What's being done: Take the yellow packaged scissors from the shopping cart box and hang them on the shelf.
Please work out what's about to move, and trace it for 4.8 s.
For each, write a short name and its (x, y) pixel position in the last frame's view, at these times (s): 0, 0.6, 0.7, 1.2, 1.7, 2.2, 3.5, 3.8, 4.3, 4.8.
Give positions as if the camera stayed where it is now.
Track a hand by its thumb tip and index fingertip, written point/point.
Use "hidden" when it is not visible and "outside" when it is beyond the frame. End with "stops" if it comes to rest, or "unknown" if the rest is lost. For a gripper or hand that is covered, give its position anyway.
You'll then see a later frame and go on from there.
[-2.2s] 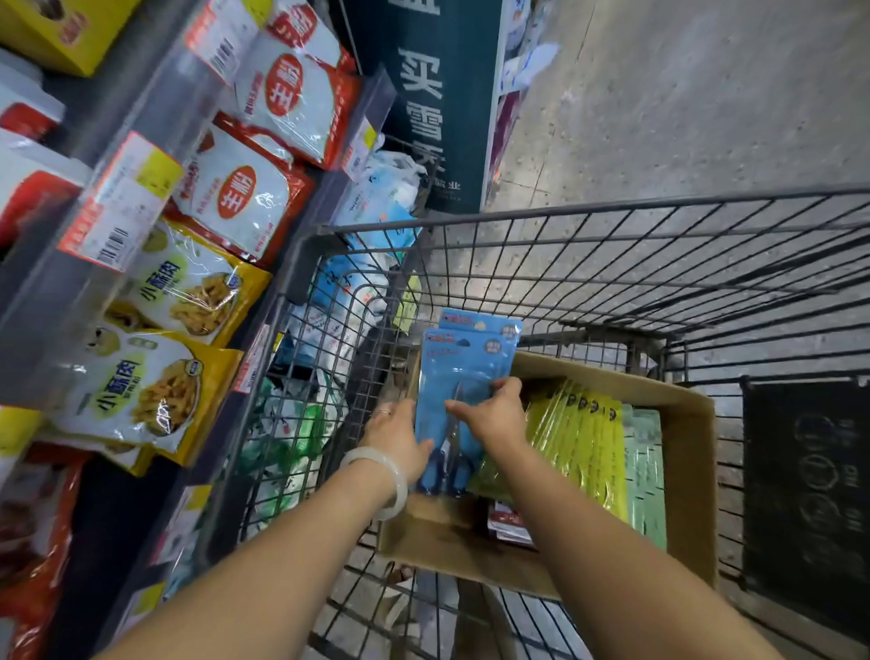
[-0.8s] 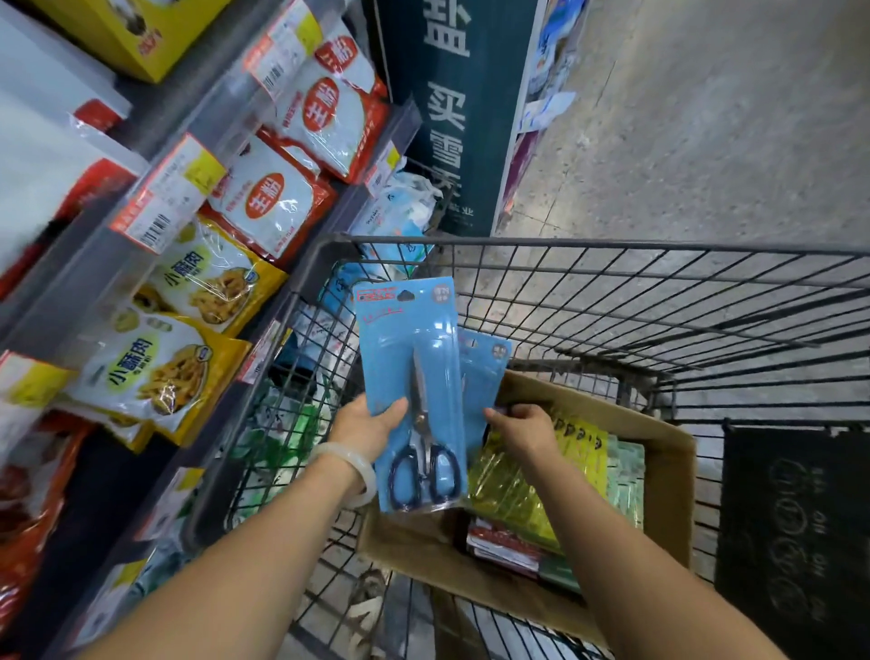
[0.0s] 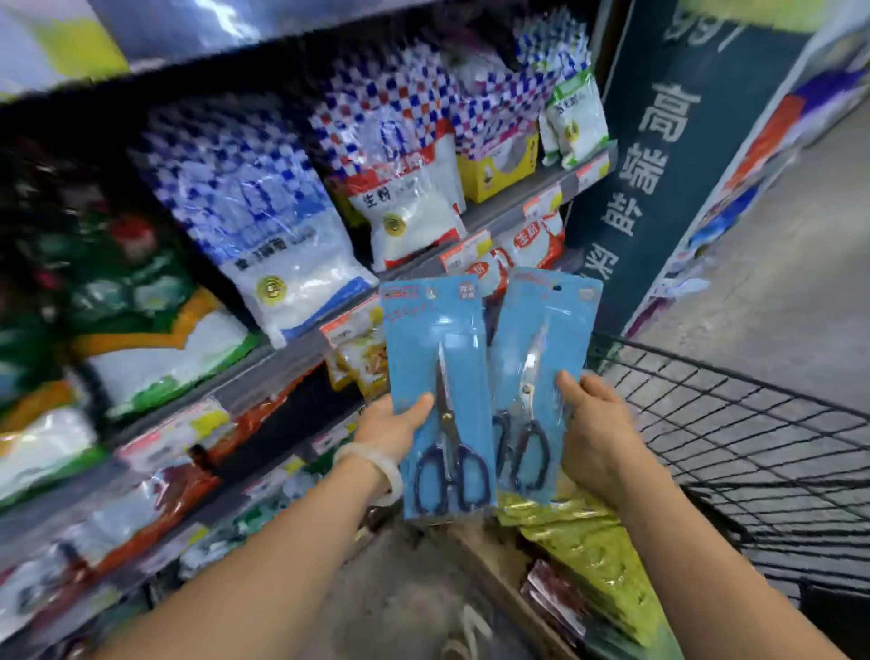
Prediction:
blue packaged scissors: (440, 399) outside hidden hidden hidden hidden hidden hidden outside hidden
right hand: (553, 374)/(544, 381) outside unknown

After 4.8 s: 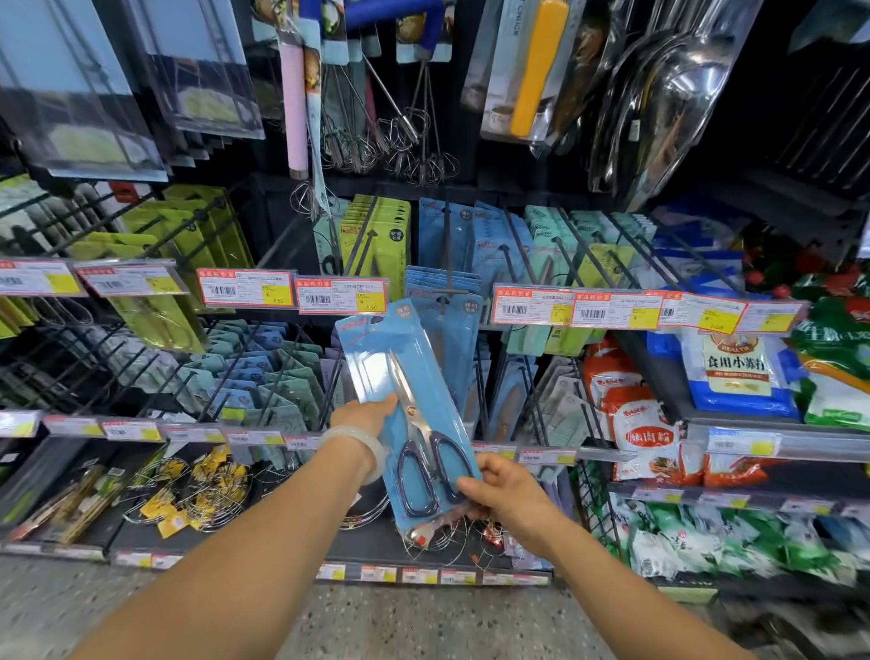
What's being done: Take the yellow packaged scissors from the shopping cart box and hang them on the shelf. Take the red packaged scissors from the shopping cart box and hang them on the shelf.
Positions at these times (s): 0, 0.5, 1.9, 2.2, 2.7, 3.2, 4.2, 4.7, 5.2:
blue packaged scissors: (409, 414) (408, 415) (418, 404) (424, 418) (446, 408) (440, 392) (451, 360) hidden hidden
left hand: (393, 390)/(375, 406) (396, 390)/(376, 409) (399, 375)/(390, 402) (408, 391)/(394, 401) (432, 400)/(431, 397) (427, 371)/(417, 381) (455, 438)/(413, 406) (793, 539)/(781, 473) outside
right hand: (454, 484)/(455, 474) (453, 485)/(450, 468) (454, 503)/(450, 488) (465, 472)/(461, 439) (466, 415)/(471, 410) (460, 370)/(467, 388) (483, 416)/(512, 395) (818, 568)/(824, 542) outside

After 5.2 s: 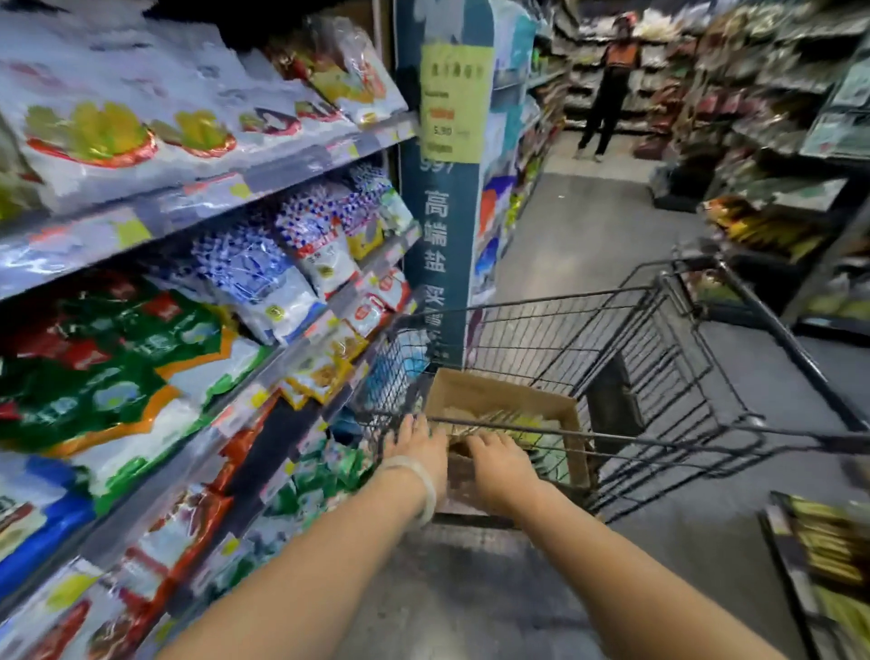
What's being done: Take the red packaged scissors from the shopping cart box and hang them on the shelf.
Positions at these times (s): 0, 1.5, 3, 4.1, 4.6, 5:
yellow packaged scissors: hidden (467, 431) (436, 341) hidden hidden hidden
yellow packaged scissors: hidden (486, 396) (479, 298) hidden hidden hidden
left hand: (435, 468)/(436, 415) (465, 426)/(454, 428) (439, 334)/(432, 339) unknown
right hand: (459, 479)/(468, 436) (483, 417)/(499, 425) (481, 336)/(478, 336) unknown

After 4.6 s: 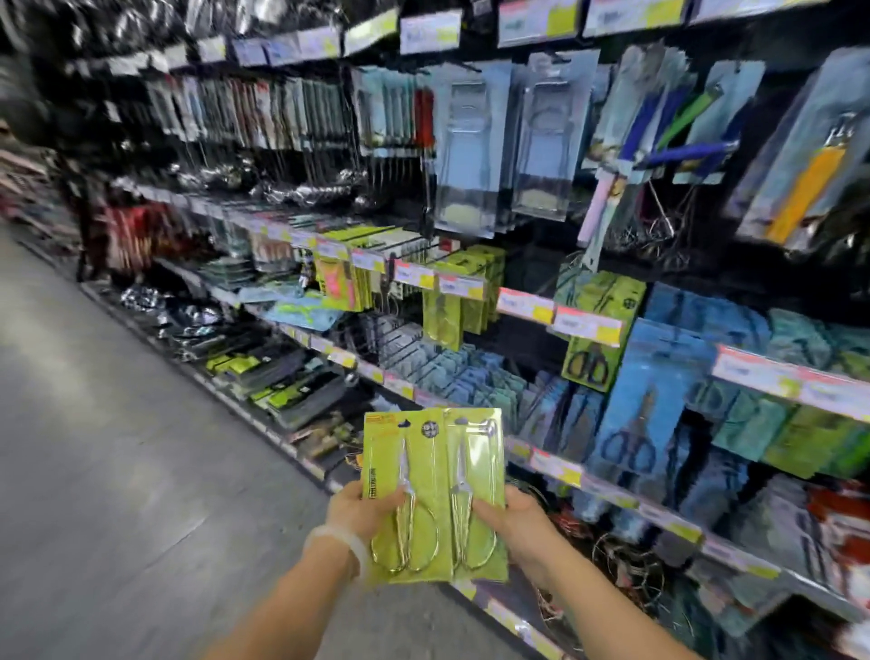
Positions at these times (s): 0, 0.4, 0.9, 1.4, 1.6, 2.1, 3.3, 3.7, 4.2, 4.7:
yellow packaged scissors: (406, 495) (374, 392) (359, 353) (384, 349) (403, 355) (425, 359) (458, 350) (468, 350) (478, 346) (499, 303)
yellow packaged scissors: (476, 493) (423, 380) (390, 338) (392, 331) (411, 333) (445, 324) (477, 254) stops
left hand: (409, 497)/(395, 491) (372, 376)/(357, 381) (356, 335)/(341, 339) (374, 322)/(367, 325) (393, 328)/(387, 331) (416, 334)/(416, 337) (441, 328)/(436, 331) (449, 328)/(443, 329) (456, 317)/(452, 329) (454, 418)/(467, 406)
right hand: (468, 502)/(467, 486) (418, 382)/(435, 378) (392, 336)/(417, 344) (398, 341)/(420, 353) (422, 347)/(451, 363) (454, 340)/(472, 349) (461, 335)/(460, 337) (471, 338)/(467, 335) (483, 327)/(479, 336) (472, 415)/(470, 422)

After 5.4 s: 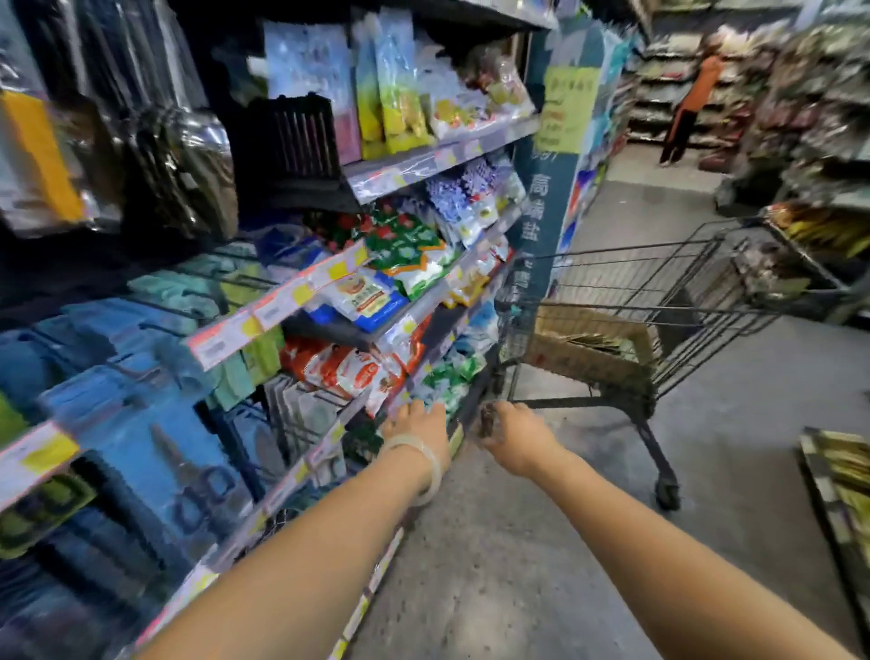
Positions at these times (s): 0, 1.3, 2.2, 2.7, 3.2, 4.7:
yellow packaged scissors: hidden hidden (563, 336) (571, 325) (575, 284) (437, 426)
yellow packaged scissors: hidden hidden (584, 321) (586, 303) (596, 275) (451, 386)
left hand: (443, 441)/(434, 407) (564, 277)/(556, 271) (566, 340)/(551, 340) (577, 326)/(558, 337) (577, 285)/(562, 294) (457, 420)/(439, 430)
right hand: (477, 434)/(492, 413) (591, 276)/(598, 276) (584, 334)/(594, 341) (583, 325)/(585, 319) (589, 293)/(584, 292) (459, 388)/(453, 384)

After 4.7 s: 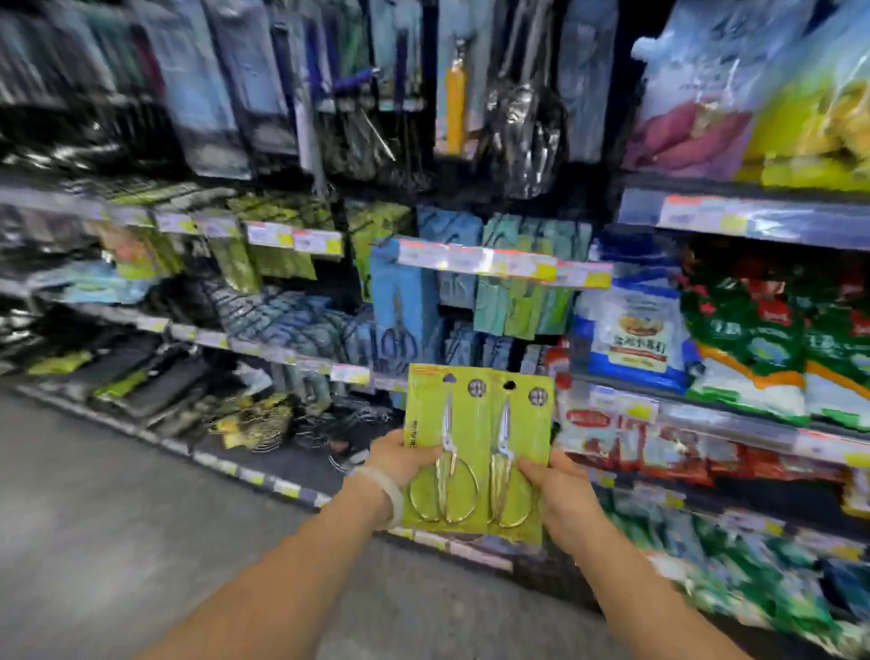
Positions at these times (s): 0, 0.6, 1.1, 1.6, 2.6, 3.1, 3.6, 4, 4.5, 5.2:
yellow packaged scissors: (449, 448) (239, 384) (215, 324) (213, 298) (254, 278) (253, 283) (268, 239) hidden hidden hidden
yellow packaged scissors: (517, 456) (303, 371) (259, 316) (254, 280) (253, 235) (252, 212) hidden hidden hidden hidden
left hand: (441, 453)/(434, 443) (224, 377)/(217, 376) (201, 320)/(202, 320) (197, 288)/(204, 288) (231, 266)/(234, 271) (236, 272)/(233, 278) (277, 325)/(279, 322) (395, 386)/(422, 367) (621, 591)/(652, 586) outside
right hand: (514, 463)/(513, 452) (294, 369)/(301, 364) (250, 312)/(253, 311) (249, 278)/(246, 277) (241, 256)/(246, 264) (256, 266)/(250, 276) (288, 321)/(301, 328) (411, 400)/(439, 399) outside outside

